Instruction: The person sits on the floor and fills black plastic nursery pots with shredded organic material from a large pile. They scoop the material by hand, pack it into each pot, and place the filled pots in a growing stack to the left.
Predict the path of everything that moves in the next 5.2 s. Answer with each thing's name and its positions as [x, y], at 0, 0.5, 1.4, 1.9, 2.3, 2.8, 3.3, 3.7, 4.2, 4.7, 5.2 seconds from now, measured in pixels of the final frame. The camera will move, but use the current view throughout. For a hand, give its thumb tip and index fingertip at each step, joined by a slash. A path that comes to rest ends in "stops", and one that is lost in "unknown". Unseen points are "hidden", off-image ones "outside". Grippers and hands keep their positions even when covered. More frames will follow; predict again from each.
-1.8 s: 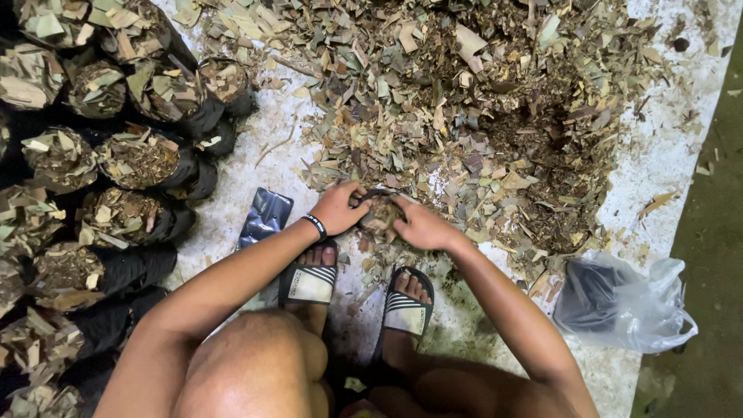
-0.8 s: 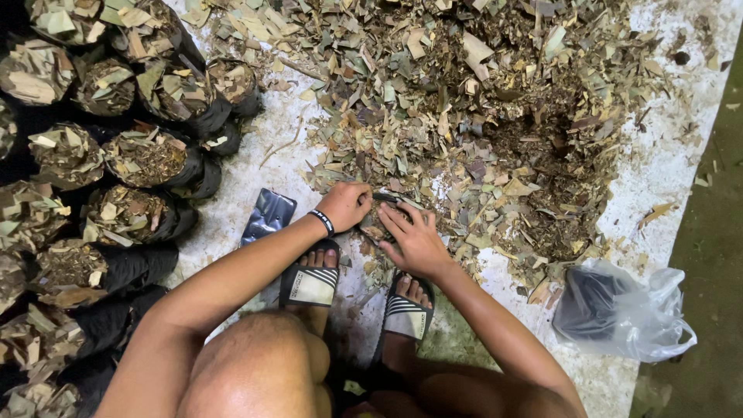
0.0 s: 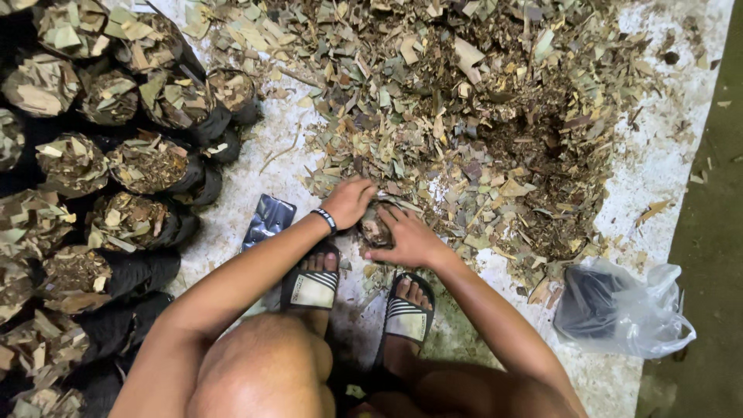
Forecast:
black nursery pot filled with shredded leaves: [382, 222] [382, 217] [383, 223] [380, 216] [383, 215] [383, 214] [382, 215] [380, 216] [385, 212] [392, 214] [395, 212]
left hand: [373, 187]/[372, 184] [367, 205]/[364, 203] [373, 207]/[358, 208] [366, 211]/[356, 214] [362, 198]/[357, 202] [362, 199]/[357, 202] [366, 207]/[357, 208] [365, 210]/[360, 209] [369, 207]/[363, 210] [374, 207]/[372, 194] [375, 208]/[378, 193]
right hand: [368, 257]/[384, 207] [383, 242]/[389, 209] [378, 254]/[377, 210] [373, 241]/[379, 204] [375, 246]/[367, 215] [377, 251]/[369, 217] [377, 250]/[369, 214] [381, 252]/[370, 213] [375, 252]/[376, 213] [481, 161]/[516, 132] [465, 191]/[471, 166]

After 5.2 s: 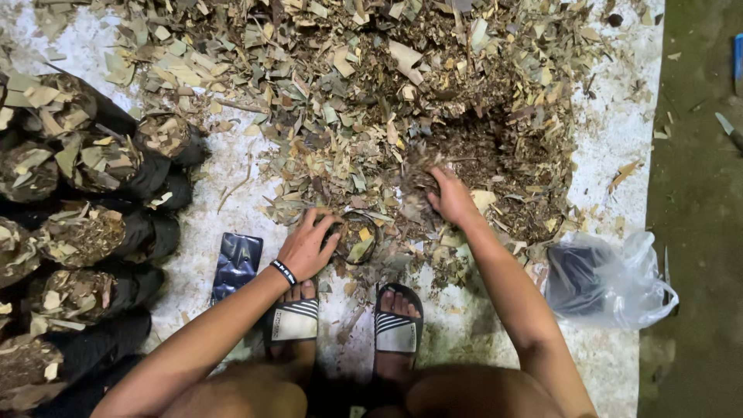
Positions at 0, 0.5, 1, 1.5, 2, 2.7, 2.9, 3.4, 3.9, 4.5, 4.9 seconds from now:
black nursery pot filled with shredded leaves: [358, 237] [356, 240] [352, 240] [345, 237] [342, 242] [343, 239] [343, 239] [345, 242] [346, 241] [364, 236] [359, 245]
left hand: [336, 237]/[337, 221] [338, 238]/[342, 221] [332, 234]/[326, 220] [332, 241]/[332, 222] [330, 241]/[333, 218] [328, 238]/[340, 218] [334, 237]/[335, 215] [333, 238]/[337, 215] [336, 241]/[334, 214] [353, 262]/[336, 241] [341, 224]/[339, 211]
right hand: [431, 196]/[432, 169] [402, 225]/[423, 172] [405, 207]/[404, 188] [358, 251]/[337, 232] [372, 242]/[336, 240] [348, 246]/[343, 240] [357, 248]/[342, 231] [363, 285]/[339, 247] [364, 271]/[338, 246] [379, 243]/[384, 220] [378, 257]/[382, 227]

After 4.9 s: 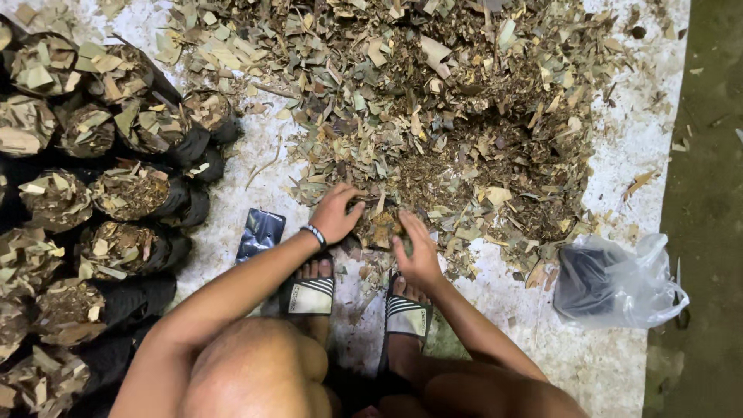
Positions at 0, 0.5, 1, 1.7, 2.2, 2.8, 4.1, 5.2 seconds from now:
black nursery pot filled with shredded leaves: [378, 225] [383, 215] [381, 224] [376, 222] [361, 224] [335, 245] [327, 226] outside
left hand: [364, 203]/[362, 192] [373, 204]/[374, 201] [372, 196]/[369, 195] [362, 207]/[360, 199] [360, 205]/[357, 202] [348, 202]/[335, 206] [364, 239]/[347, 190] [335, 287]/[341, 271]
right hand: [395, 239]/[401, 212] [365, 256]/[374, 215] [371, 239]/[381, 206] [386, 244]/[392, 219] [362, 260]/[363, 208] [390, 223]/[380, 214] [371, 239]/[387, 190] [217, 105]/[205, 27]

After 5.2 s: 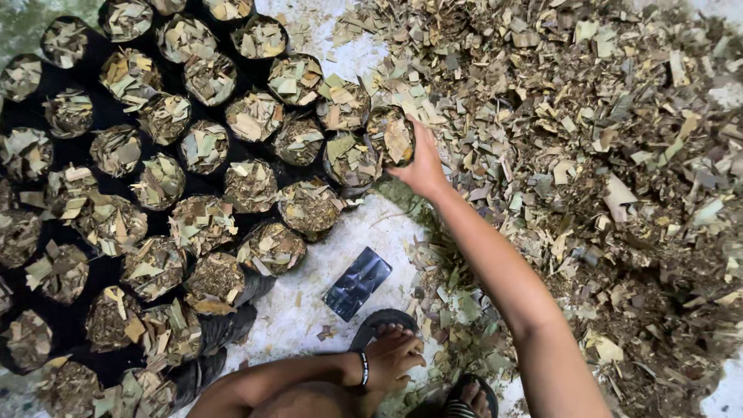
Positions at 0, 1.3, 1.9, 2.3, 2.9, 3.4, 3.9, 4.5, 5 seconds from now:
black nursery pot filled with shredded leaves: [391, 136] [492, 288] stops
stack of flat black plastic nursery bags: [356, 283] [411, 282] [540, 366] [549, 377] [538, 368] [521, 356] [509, 351] [512, 350] [525, 345]
left hand: [406, 377]/[419, 364] [389, 357]/[385, 355] [512, 374]/[500, 345] [548, 382]/[535, 349] [551, 394]/[545, 355] [519, 368]/[519, 339] [517, 362]/[510, 337] [534, 403]/[506, 395] [539, 369]/[527, 354]
right hand: [387, 172]/[413, 113] [416, 300]/[422, 290] [599, 414]/[616, 393] outside outside [577, 389]/[577, 378] [566, 378]/[551, 380] [558, 341]/[536, 332] [566, 343]/[573, 330]

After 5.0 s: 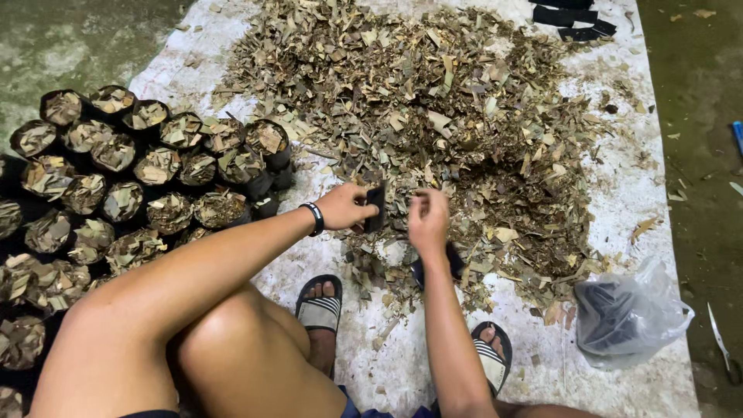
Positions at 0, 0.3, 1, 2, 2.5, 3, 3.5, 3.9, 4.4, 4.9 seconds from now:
stack of flat black plastic nursery bags: [374, 208] [363, 187] [369, 197] [371, 217] [384, 216] [373, 214] [383, 203] [383, 207] [377, 215] [376, 230]
single flat black nursery bag: hidden hidden hidden hidden [414, 225] [431, 268] [444, 266] stops
left hand: [375, 209]/[374, 211] [374, 197]/[375, 199] [372, 196]/[374, 199] [370, 221]/[366, 197] [378, 219]/[369, 220] [373, 216]/[369, 209] [393, 201]/[391, 201] [382, 206]/[384, 202] [384, 210]/[381, 211] [374, 229]/[375, 227]
right hand: [409, 201]/[418, 195] [367, 214]/[373, 196] [374, 212]/[374, 211] [391, 202]/[382, 213] [426, 216]/[421, 228] [455, 245]/[471, 242] [377, 220]/[387, 205] [393, 217]/[388, 212] [382, 227]/[389, 229] [397, 218]/[394, 224]

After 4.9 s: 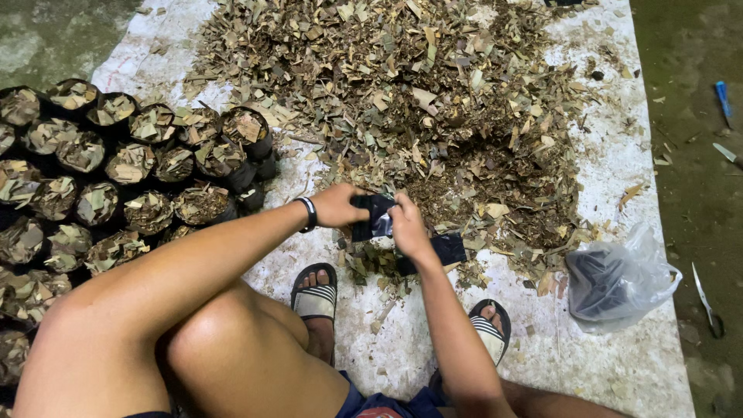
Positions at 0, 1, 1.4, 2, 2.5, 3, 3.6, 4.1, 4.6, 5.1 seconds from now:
stack of flat black plastic nursery bags: [369, 216] [370, 209] [366, 203] [370, 213] [371, 213] [379, 223] [373, 220] [368, 203] [376, 210] [386, 218]
single flat black nursery bag: [384, 217] [437, 248] [437, 248] [437, 248] [437, 248] [437, 248] hidden hidden hidden hidden
single flat black nursery bag: hidden hidden hidden hidden hidden [394, 219] [423, 246] [442, 249] stops
left hand: [367, 215]/[368, 212] [372, 210]/[368, 206] [380, 204]/[372, 205] [375, 211]/[373, 211] [372, 210]/[361, 210] [376, 223]/[372, 225] [370, 220]/[368, 219] [378, 203]/[376, 205] [372, 209]/[376, 198] [396, 217]/[377, 219]
right hand: [390, 203]/[387, 209] [433, 201]/[435, 199] [370, 212]/[375, 198] [386, 214]/[378, 213] [385, 207]/[386, 210] [409, 195]/[405, 215] [455, 216]/[459, 214] [370, 216]/[374, 196] [383, 204]/[392, 210] [419, 193]/[401, 214]

